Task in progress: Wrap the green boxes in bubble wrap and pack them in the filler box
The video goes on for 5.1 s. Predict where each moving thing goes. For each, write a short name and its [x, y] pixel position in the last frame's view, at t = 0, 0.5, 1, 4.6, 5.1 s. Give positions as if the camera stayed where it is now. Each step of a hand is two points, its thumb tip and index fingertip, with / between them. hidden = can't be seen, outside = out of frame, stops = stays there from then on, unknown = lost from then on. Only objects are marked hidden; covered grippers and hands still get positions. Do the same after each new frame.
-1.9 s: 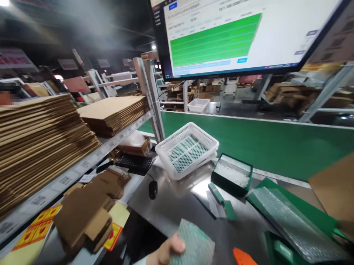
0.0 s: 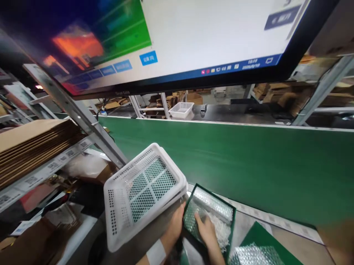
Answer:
bubble-wrapped green box bundle: [197, 217] [200, 221] [200, 218] [167, 241] [167, 241]
small green box: [182, 257] [182, 257] [182, 257] outside outside
right hand: [194, 210]/[199, 213] [204, 219]/[215, 220] [202, 213]/[200, 212] unknown

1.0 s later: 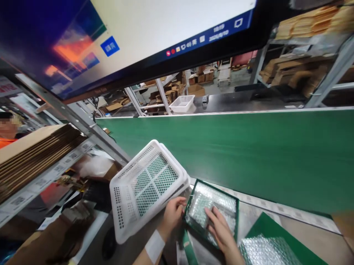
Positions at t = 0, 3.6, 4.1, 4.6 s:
bubble-wrapped green box bundle: [202, 211] [169, 233] stops
small green box: [189, 248] outside outside outside
left hand: [183, 206]/[187, 199] outside outside outside

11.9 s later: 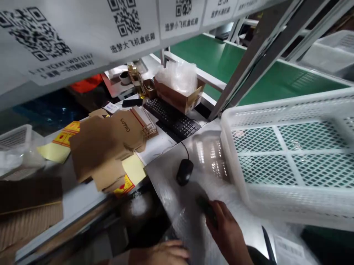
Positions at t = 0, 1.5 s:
small green box: [207, 210] [217, 213]
small green box: [211, 216] [260, 225]
bubble wrap sheet: [199, 228] [212, 249]
left hand: outside [204, 215]/[211, 202]
right hand: [211, 212]/[208, 203] [235, 223]/[244, 216]

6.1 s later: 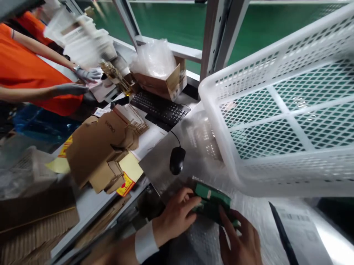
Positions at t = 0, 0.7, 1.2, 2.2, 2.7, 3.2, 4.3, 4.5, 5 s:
small green box: [212, 196] [212, 196] [213, 196] [215, 204] [214, 205] [218, 205] [215, 183] stops
small green box: [216, 212] [214, 212] [212, 210] [219, 212] [216, 213] [218, 213] [215, 191] stops
bubble wrap sheet: [207, 236] [207, 236] [207, 236] [203, 230] [203, 234] [201, 235] [210, 216] [207, 216] [202, 219]
left hand: [190, 214]/[201, 201] [192, 223]/[196, 174] [200, 219]/[204, 173] [206, 209]/[216, 193] [195, 215]/[202, 219] [193, 220]/[199, 220] [193, 229]/[188, 201] [184, 220]/[184, 204] [170, 259]/[168, 259]
right hand: [223, 225]/[220, 207] [236, 232]/[238, 213] [229, 223]/[236, 195] [229, 216]/[225, 198] [237, 235]/[220, 223] [238, 235]/[213, 225] [220, 193]/[221, 180] [219, 193]/[221, 179] unknown

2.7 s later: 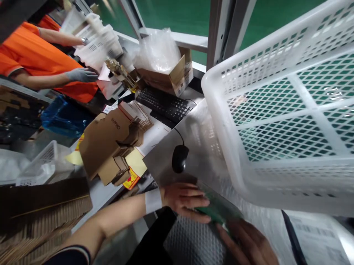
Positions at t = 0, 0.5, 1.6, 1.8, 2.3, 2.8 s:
small green box: [218, 207] [223, 207] [220, 184] [219, 183] [219, 186] [219, 188]
small green box: [219, 216] [222, 215] [219, 193] [219, 191] [219, 194] [219, 196]
bubble wrap sheet: [204, 236] [203, 236] [212, 218] [209, 217] [205, 219] [203, 226]
left hand: [197, 215]/[205, 220] [195, 219]/[202, 220] [195, 229]/[190, 200] [186, 218]/[187, 202] [170, 254]/[168, 253] [212, 194]/[224, 172]
right hand: [242, 242]/[222, 228] [244, 241]/[215, 227] [225, 195]/[227, 181] [224, 196]/[227, 181] unknown

